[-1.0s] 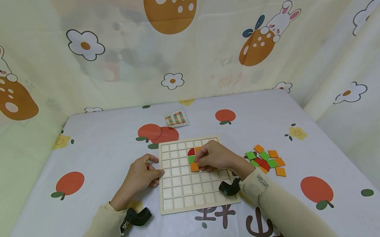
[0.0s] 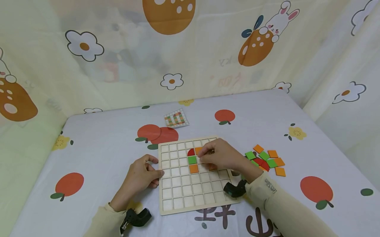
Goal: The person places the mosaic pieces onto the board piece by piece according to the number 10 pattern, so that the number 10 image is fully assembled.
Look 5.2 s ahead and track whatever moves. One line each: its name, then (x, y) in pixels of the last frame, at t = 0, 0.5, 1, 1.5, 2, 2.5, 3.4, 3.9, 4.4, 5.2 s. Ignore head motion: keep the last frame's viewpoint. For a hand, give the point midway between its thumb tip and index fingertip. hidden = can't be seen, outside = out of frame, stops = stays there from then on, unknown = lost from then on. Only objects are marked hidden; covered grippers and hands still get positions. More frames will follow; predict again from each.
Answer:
green square tile: (251, 155) (250, 155) (249, 155) (246, 154) (237, 157) (222, 166) (215, 174) stops
right hand: (207, 158) (246, 149) (254, 155) (250, 152) (241, 154) (229, 162) (221, 169) (220, 170) (220, 170) (252, 163)

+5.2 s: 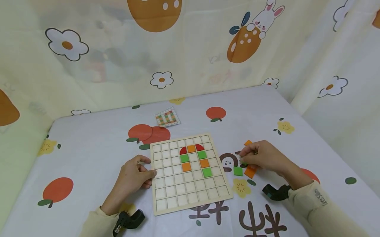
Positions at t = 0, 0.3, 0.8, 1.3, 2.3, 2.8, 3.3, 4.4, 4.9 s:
green square tile: (238, 171) (237, 171) (236, 171) (220, 171) (190, 173) (189, 175) stops
right hand: (243, 158) (241, 169) (241, 169) (225, 166) (197, 168) (195, 169) (194, 170) (238, 141) (250, 142)

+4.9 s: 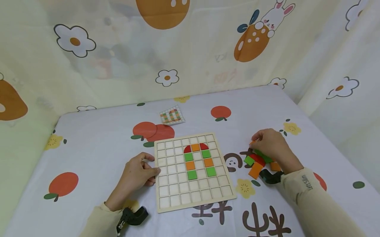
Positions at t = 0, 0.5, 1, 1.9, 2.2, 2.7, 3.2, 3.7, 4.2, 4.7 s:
orange square tile: (253, 144) (254, 144) (254, 143) (215, 172) (211, 175) (206, 179) (204, 182) stops
right hand: (255, 143) (257, 143) (254, 141) (221, 167) (217, 171) (212, 174) (211, 177) (211, 177) (224, 166) (259, 156)

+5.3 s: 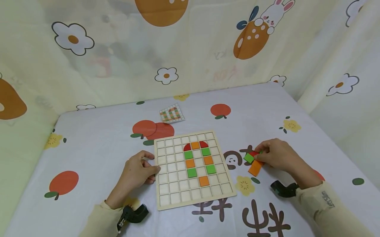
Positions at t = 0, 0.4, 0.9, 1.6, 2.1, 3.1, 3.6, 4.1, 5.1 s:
red quarter-circle tile: (254, 153) (257, 158) (257, 159) (253, 154) (227, 168) (214, 179) stops
right hand: (258, 155) (260, 158) (261, 158) (255, 152) (233, 162) (220, 173) (219, 173) (220, 173) (275, 169)

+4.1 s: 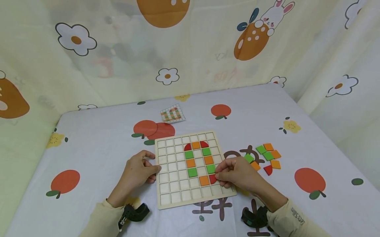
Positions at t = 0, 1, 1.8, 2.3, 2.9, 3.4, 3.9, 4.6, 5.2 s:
red quarter-circle tile: (268, 170) (268, 170) (268, 174) (268, 176) (262, 176) (219, 175) (198, 178) (194, 181) (193, 181)
right hand: (220, 173) (274, 169) (271, 174) (271, 175) (265, 175) (226, 171) (206, 174) (202, 176) (200, 178)

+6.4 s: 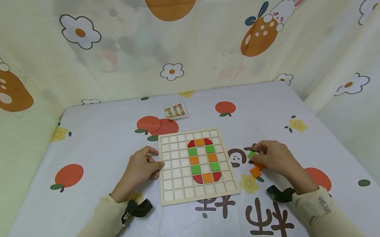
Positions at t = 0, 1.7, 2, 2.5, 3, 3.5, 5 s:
orange square tile: (259, 165) (206, 150) (192, 146) (174, 142) (167, 144) (165, 146) (165, 147)
right hand: (256, 156) (213, 146) (199, 143) (182, 139) (174, 140) (173, 141) (252, 151)

